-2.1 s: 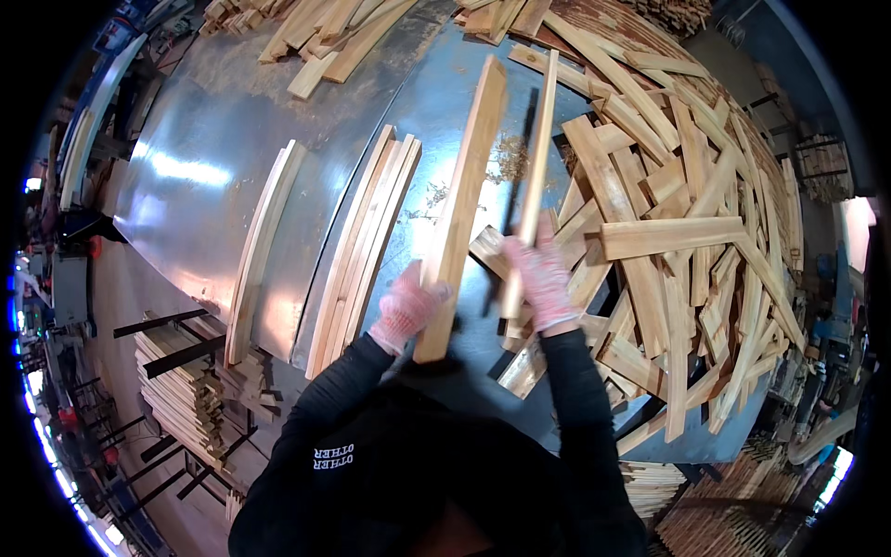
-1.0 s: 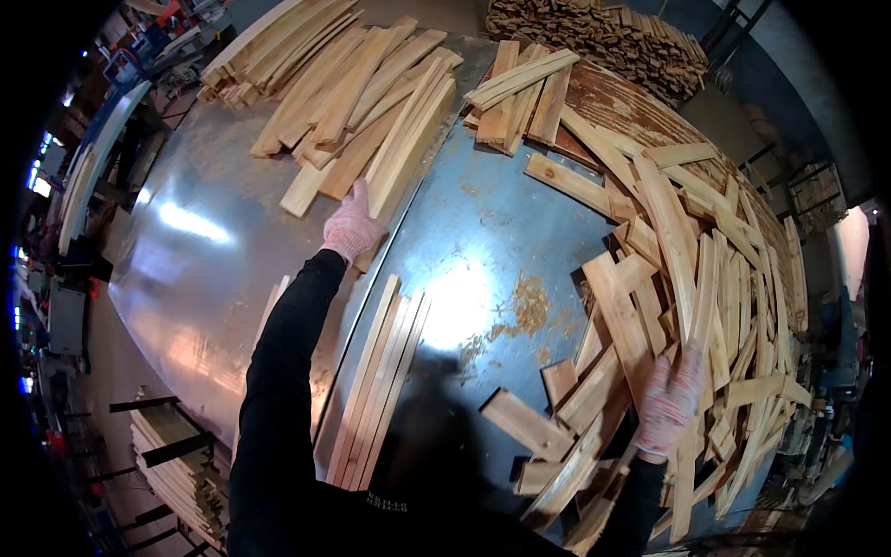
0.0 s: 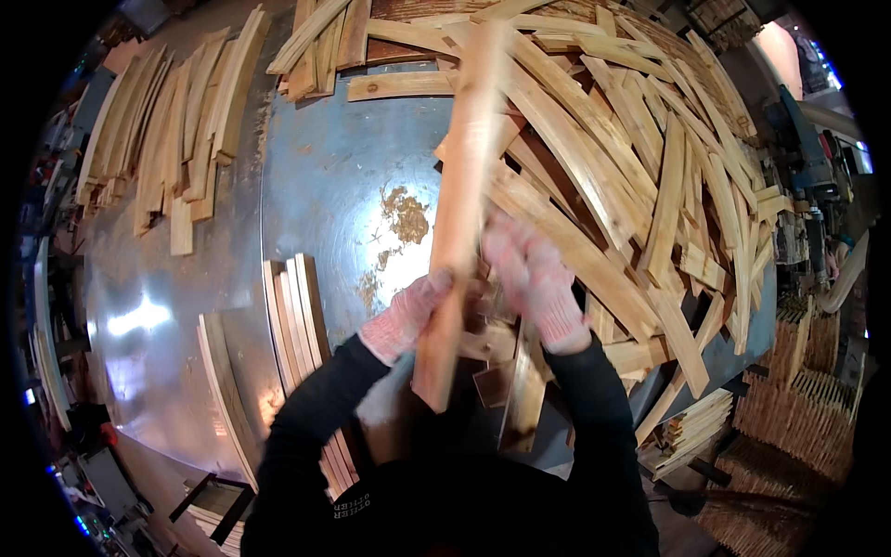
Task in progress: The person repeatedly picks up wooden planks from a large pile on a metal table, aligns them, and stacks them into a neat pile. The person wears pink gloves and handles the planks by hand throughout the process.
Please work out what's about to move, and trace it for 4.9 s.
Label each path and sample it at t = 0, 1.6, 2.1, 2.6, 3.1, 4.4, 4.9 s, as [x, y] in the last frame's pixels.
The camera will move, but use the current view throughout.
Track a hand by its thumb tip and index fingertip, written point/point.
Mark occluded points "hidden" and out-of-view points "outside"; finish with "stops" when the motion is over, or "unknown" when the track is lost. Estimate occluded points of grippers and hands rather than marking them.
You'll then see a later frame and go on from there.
wooden plank: [462, 202] [391, 350] [390, 375] [390, 377] [375, 380] hidden hidden
aligned stack of wooden planks: [302, 348] [302, 348] [302, 348] [302, 348] [321, 347] [325, 373] [280, 390]
pair of pale wooden planks: [226, 397] [226, 397] [226, 397] [226, 397] [226, 397] [226, 397] [253, 384]
wooden plank: hidden [500, 243] [490, 378] [520, 318] [397, 375] hidden hidden
left hand: [445, 271]/[482, 272] [410, 404]/[379, 382] [402, 418]/[364, 395] [410, 424]/[360, 402] [356, 450]/[327, 427] [317, 429]/[292, 404] [270, 426]/[267, 419]
right hand: [507, 228]/[524, 193] [458, 267]/[517, 232] [473, 490]/[492, 443] [507, 387]/[546, 346] [393, 398]/[409, 369] [348, 448]/[368, 391] [305, 448]/[318, 394]

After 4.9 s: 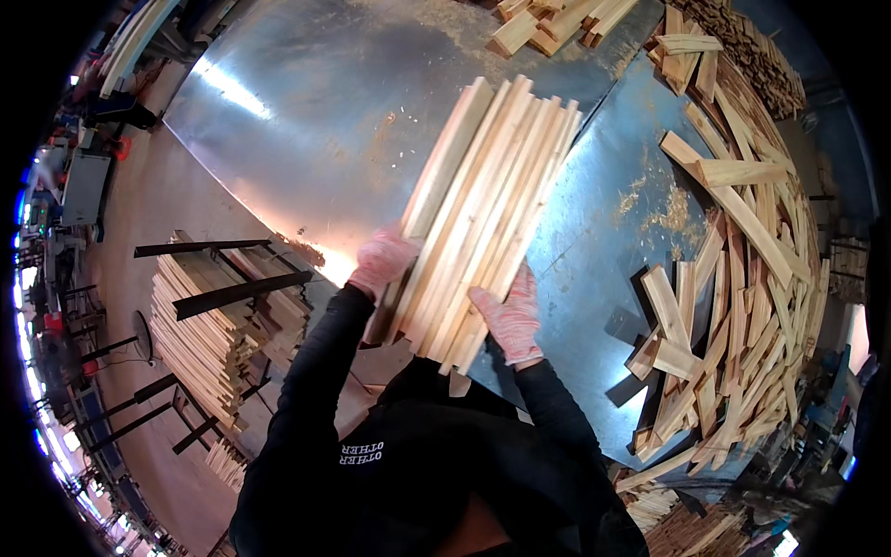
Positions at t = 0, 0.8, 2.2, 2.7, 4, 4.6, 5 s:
aligned stack of wooden planks: [487, 223] [378, 172] stops
pair of pale wooden planks: [429, 195] [269, 236] hidden hidden hidden hidden hidden
bunch of wooden planks: hidden hidden hidden [667, 332] [554, 297] [554, 315] [561, 310]
wooden plank: hidden hidden hidden hidden [626, 349] [576, 303] [577, 301]
wooden plank: hidden hidden hidden hidden [676, 366] [674, 355] [604, 310]
left hand: [417, 245]/[411, 236] [267, 274]/[275, 252] [184, 285]/[177, 284] [437, 320]/[449, 282] [571, 284]/[572, 271] [585, 283]/[577, 271] [594, 292]/[588, 272]
right hand: [470, 292]/[520, 257] [408, 233]/[439, 202] [427, 254]/[445, 247] [653, 306]/[659, 298] [616, 331]/[663, 333] [656, 347]/[686, 345] [643, 315]/[682, 316]

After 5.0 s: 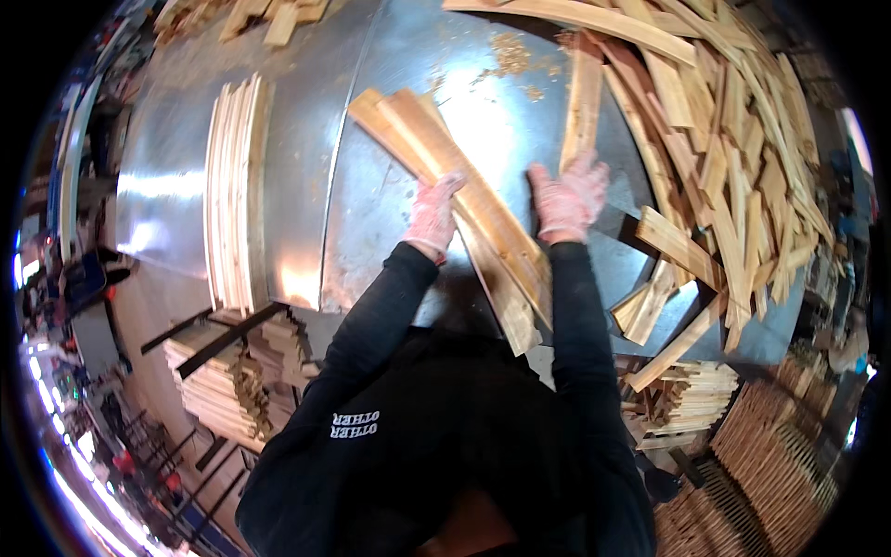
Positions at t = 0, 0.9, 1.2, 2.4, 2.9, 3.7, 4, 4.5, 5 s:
bunch of wooden planks: [457, 216] [465, 167] [449, 163] [450, 196] [337, 185] [266, 200] hidden hidden hidden
wooden plank: [448, 199] [466, 169] [461, 164] [449, 196] [325, 189] hidden hidden hidden hidden
wooden plank: [471, 192] [478, 177] [495, 192] [458, 198] [324, 189] hidden hidden hidden hidden
wooden plank: [579, 125] [491, 192] [514, 201] [457, 203] [259, 214] hidden hidden hidden hidden
wooden plank: hidden hidden hidden hidden hidden hidden [741, 262] [613, 250] [627, 253]
wooden plank: hidden hidden hidden hidden hidden hidden hidden [683, 333] [726, 419]
left hand: [457, 181]/[447, 166] [484, 158]/[429, 127] [468, 182]/[432, 159] [425, 265]/[425, 248] [306, 242]/[331, 231] [181, 245]/[172, 242] [481, 218]/[489, 211] [615, 252]/[611, 244] [628, 270]/[623, 262]
right hand: [532, 176]/[585, 155] [462, 237]/[488, 188] [487, 246]/[506, 207] [451, 261]/[454, 233] [329, 250]/[363, 199] [416, 170]/[426, 162] [703, 274]/[729, 267] [658, 343]/[687, 343] [706, 463]/[735, 450]

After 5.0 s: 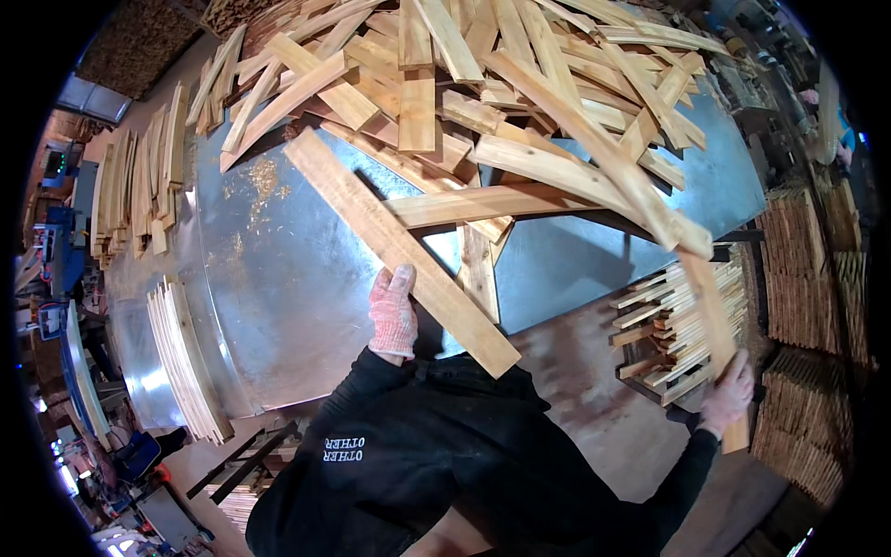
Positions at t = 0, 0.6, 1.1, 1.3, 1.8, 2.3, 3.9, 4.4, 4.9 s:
wooden plank: [401, 253] [423, 237] [402, 250] [370, 277] [344, 302] [292, 282] [248, 339] stops
wooden plank: [714, 320] [448, 220] [433, 241] [396, 265] [376, 298] [322, 282] [294, 293] [272, 287] [272, 287]
wooden plank: hidden hidden hidden hidden [434, 184] [328, 285] [323, 272] [284, 261] [209, 342]
left hand: [405, 268]/[407, 263] [447, 246]/[457, 241] [437, 268]/[431, 255] [388, 274]/[379, 263] [362, 298]/[357, 291] [300, 284]/[301, 295] [322, 333]/[312, 324] [332, 331]/[314, 311] [248, 374]/[240, 379]
right hand: [722, 384]/[748, 349] [493, 299]/[506, 260] [497, 188]/[514, 143] [400, 174]/[425, 100] [480, 209]/[477, 141] [342, 310]/[344, 252] [300, 229]/[306, 240] [303, 252]/[302, 227] [579, 222]/[585, 189]

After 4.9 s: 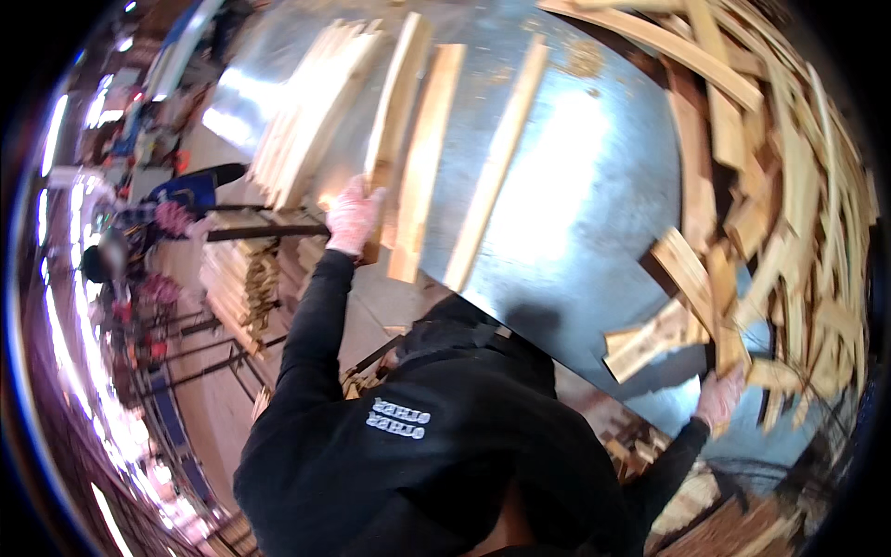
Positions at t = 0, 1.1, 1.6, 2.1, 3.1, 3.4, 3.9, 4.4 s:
wooden plank: [497, 164] [497, 164] [497, 164] [497, 164] [498, 123] [499, 96] [482, 128] [482, 128]
wooden plank: [391, 132] [424, 126] [435, 102] outside outside stops
wooden plank: [725, 320] [450, 135] [458, 109] outside outside stops
wooden plank: hidden [637, 31] [637, 31] [637, 31] [639, 43] [606, 60] [551, 170] [555, 169]
wooden plank: hidden hidden hidden hidden [703, 25] [682, 75] [606, 160] [548, 186]
left hand: [382, 190]/[364, 183] [443, 191]/[451, 174] [426, 227]/[450, 218] [454, 28]/[442, 30] [448, 219]/[437, 203] [477, 197]/[472, 172] [542, 192]/[541, 194] [543, 212]/[545, 198]
right hand: [716, 375]/[742, 364] [445, 145]/[460, 141] [468, 124]/[486, 121] [544, 206]/[578, 204] [711, 97]/[727, 69] [679, 153]/[694, 128] [578, 231]/[571, 245] [514, 249]/[543, 244]

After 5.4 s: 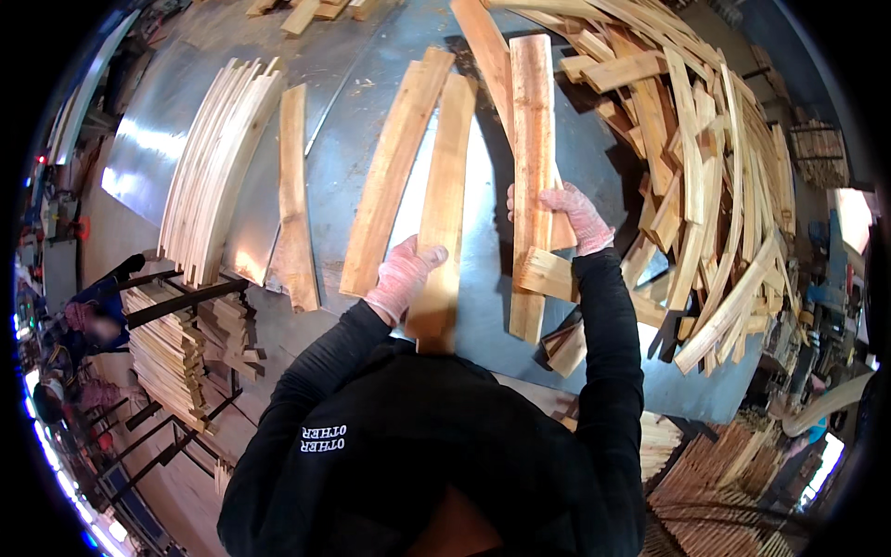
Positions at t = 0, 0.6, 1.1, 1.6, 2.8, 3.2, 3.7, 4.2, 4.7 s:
wooden plank: [393, 167] [393, 167] [393, 167] [405, 146] [405, 180] [396, 182] [392, 178] stops
wooden plank: [444, 209] [377, 123] outside [370, 17] stops
wooden plank: [440, 216] [368, 126] outside [364, 13] hidden hidden hidden hidden hidden
pair of reddish wooden planks: [532, 181] [504, 171] [502, 168] [487, 192] [426, 173] [410, 188] stops
wooden plank: [613, 295] [613, 295] [613, 295] [613, 295] [613, 295] [550, 312] [535, 227] [464, 189] [476, 177]
wooden plank: hidden hidden hidden hidden hidden hidden [623, 305] [623, 305] [636, 318]
left hand: [442, 251]/[432, 242] [399, 223]/[390, 196] [359, 29]/[353, 18] [404, 234]/[371, 187] [408, 217]/[405, 214] [412, 228]/[366, 181] [392, 245]/[358, 194] [437, 267]/[438, 272] [426, 234]/[469, 250]
right hand: [542, 195]/[524, 183] [502, 203]/[525, 190] [499, 217]/[520, 200] [490, 217]/[496, 202] [399, 257]/[423, 229] [428, 301]/[447, 262] [542, 219]/[534, 214] [576, 249]/[616, 249] [574, 391]/[605, 386]

